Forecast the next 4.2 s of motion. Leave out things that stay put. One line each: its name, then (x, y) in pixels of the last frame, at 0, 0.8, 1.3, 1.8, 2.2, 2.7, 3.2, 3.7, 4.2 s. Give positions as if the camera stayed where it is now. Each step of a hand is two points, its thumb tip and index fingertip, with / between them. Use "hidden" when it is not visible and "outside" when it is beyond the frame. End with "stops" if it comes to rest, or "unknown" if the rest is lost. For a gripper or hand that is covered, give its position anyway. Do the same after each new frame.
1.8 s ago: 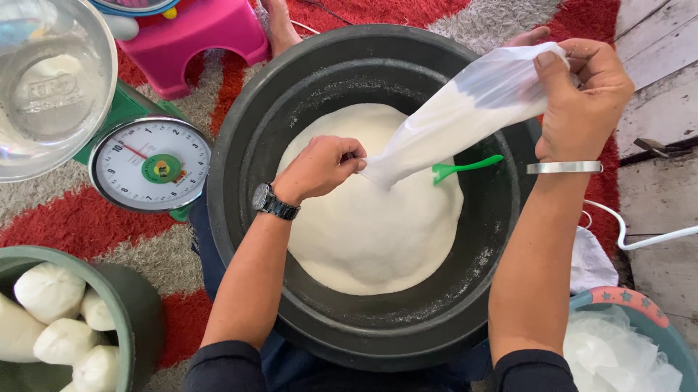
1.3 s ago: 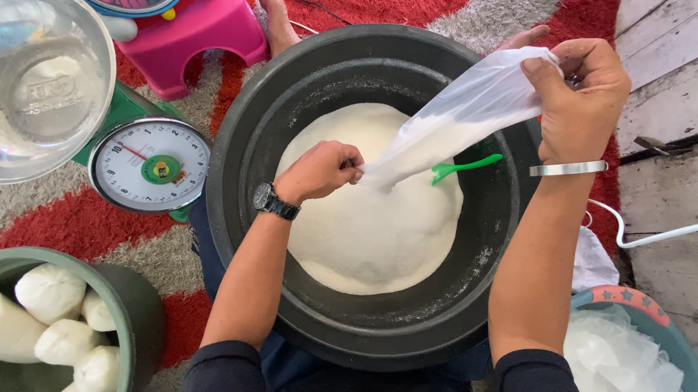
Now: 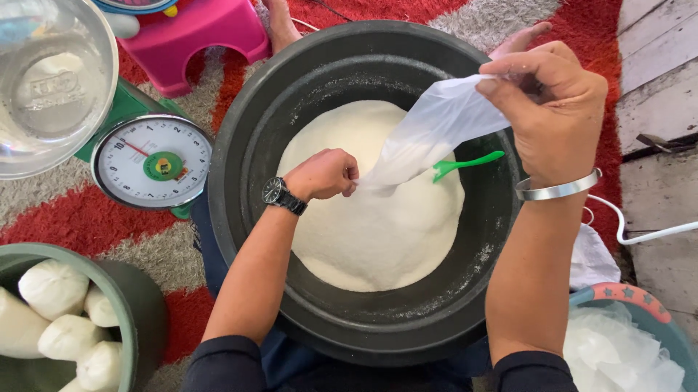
translucent white plastic bag: (431, 128) (385, 163) (394, 147) (421, 153) (441, 164) (460, 207) (469, 235) (455, 221) (363, 213)
left hand: (347, 187)/(349, 189) (387, 166)/(385, 121) (375, 158)/(381, 142) (376, 182)/(380, 149) (362, 137)/(373, 108) (371, 145)/(393, 121) (361, 155)/(381, 139) (388, 214)/(394, 195) (359, 193)/(380, 176)
right hand: (477, 88)/(490, 72) (397, 148)/(397, 132) (414, 186)/(432, 133) (420, 163)/(416, 156) (449, 167)/(443, 158) (459, 206)/(469, 195) (449, 229)/(458, 213) (431, 219)/(447, 206) (361, 254)/(368, 214)

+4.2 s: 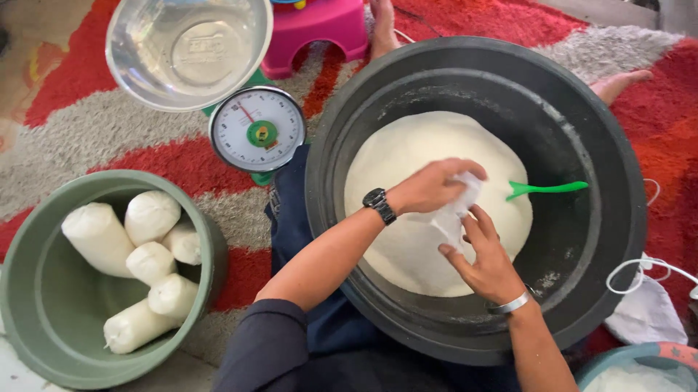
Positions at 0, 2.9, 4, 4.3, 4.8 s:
left hand: (458, 189)/(482, 176) (414, 150)/(424, 133) (398, 158)/(403, 155) (405, 157)/(402, 157) (465, 137)/(467, 86)
right hand: (445, 248)/(456, 212) (546, 305)/(550, 292) (477, 206)/(477, 202) (476, 209)/(479, 207) (479, 201)/(477, 192)

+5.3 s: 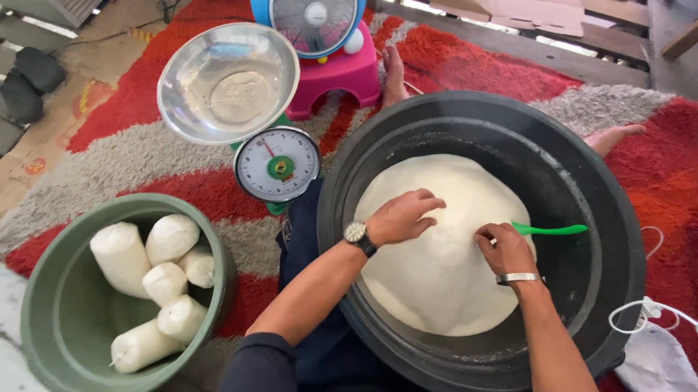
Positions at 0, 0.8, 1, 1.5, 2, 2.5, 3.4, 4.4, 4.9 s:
left hand: (435, 218)/(446, 205) (465, 258)/(383, 156) (444, 357)/(322, 302) outside/(355, 374) (449, 200)/(453, 175) (430, 221)/(431, 215) (382, 228)/(289, 201) (425, 198)/(430, 166) (425, 203)/(423, 170)
right hand: (480, 240)/(480, 235) (481, 238)/(481, 231) (484, 240)/(484, 235) (486, 243)/(487, 241) (489, 244)/(486, 236) (484, 243)/(484, 240) (476, 244)/(478, 238) (477, 241)/(479, 234) outside

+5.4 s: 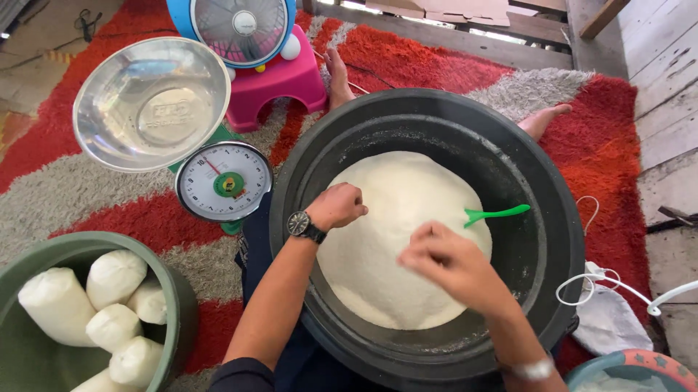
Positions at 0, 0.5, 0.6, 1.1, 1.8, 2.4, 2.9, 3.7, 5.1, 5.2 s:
tied plastic bag of sugar: (112, 327) (112, 327) (112, 327) (112, 327) (112, 321) (126, 319) (98, 323) (180, 297) (424, 226) (425, 226)
left hand: (363, 212)/(355, 209) (336, 238)/(334, 238) (334, 234)/(333, 235) (150, 234)/(145, 227) (129, 312)/(114, 312) (149, 331)/(122, 306) (108, 308)/(70, 315) (170, 315)/(172, 268) (430, 201)/(438, 185) (428, 200)/(438, 187)
right hand: (410, 266)/(406, 266) (415, 247)/(417, 243) (414, 246)/(418, 244) (413, 246)/(414, 245) (419, 240)/(420, 239) (416, 246)/(417, 243) (418, 243)/(419, 240) (406, 239)/(405, 234) (438, 204)/(418, 214) (439, 204)/(419, 215)

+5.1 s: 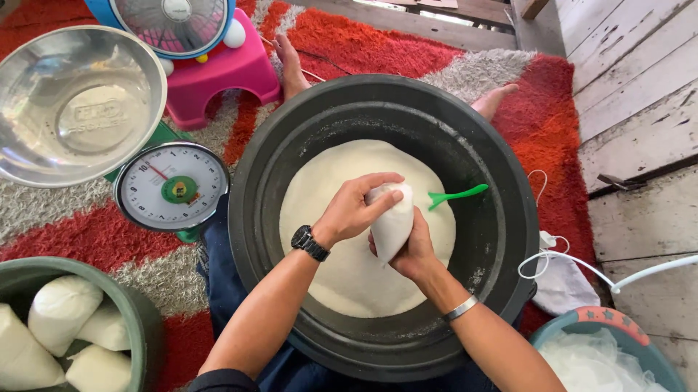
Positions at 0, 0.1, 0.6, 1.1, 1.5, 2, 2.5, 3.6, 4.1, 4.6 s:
tied plastic bag of sugar: (392, 221) (392, 221) (398, 215) (390, 209) (382, 195) (377, 204) stops
left hand: (395, 197)/(402, 180) (393, 196)/(403, 181) (387, 190)/(393, 177) (378, 178)/(379, 176) (379, 176)/(378, 176) (382, 183)/(383, 181) (375, 187)/(383, 183) (376, 189)/(376, 186) stops
right hand: (404, 198)/(385, 209) (405, 198)/(386, 209) (411, 192)/(389, 204) (412, 177)/(384, 190) (398, 197)/(400, 174) (382, 194)/(388, 181) (385, 190)/(391, 188) (388, 189)/(392, 185) (394, 191)/(391, 190) (393, 192)/(391, 189)

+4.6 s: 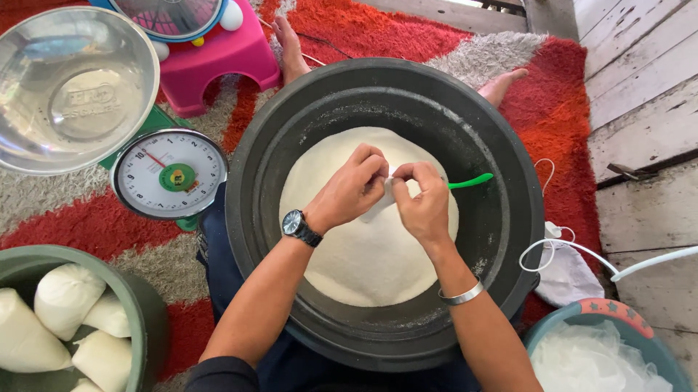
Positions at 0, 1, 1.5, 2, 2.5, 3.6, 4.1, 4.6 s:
left hand: (380, 180)/(381, 178) (380, 183)/(382, 178) (391, 198)/(398, 182) (391, 192)/(394, 181) (385, 187)/(379, 184) (383, 184)/(376, 185) (368, 177)/(384, 169) (373, 185)/(372, 184)

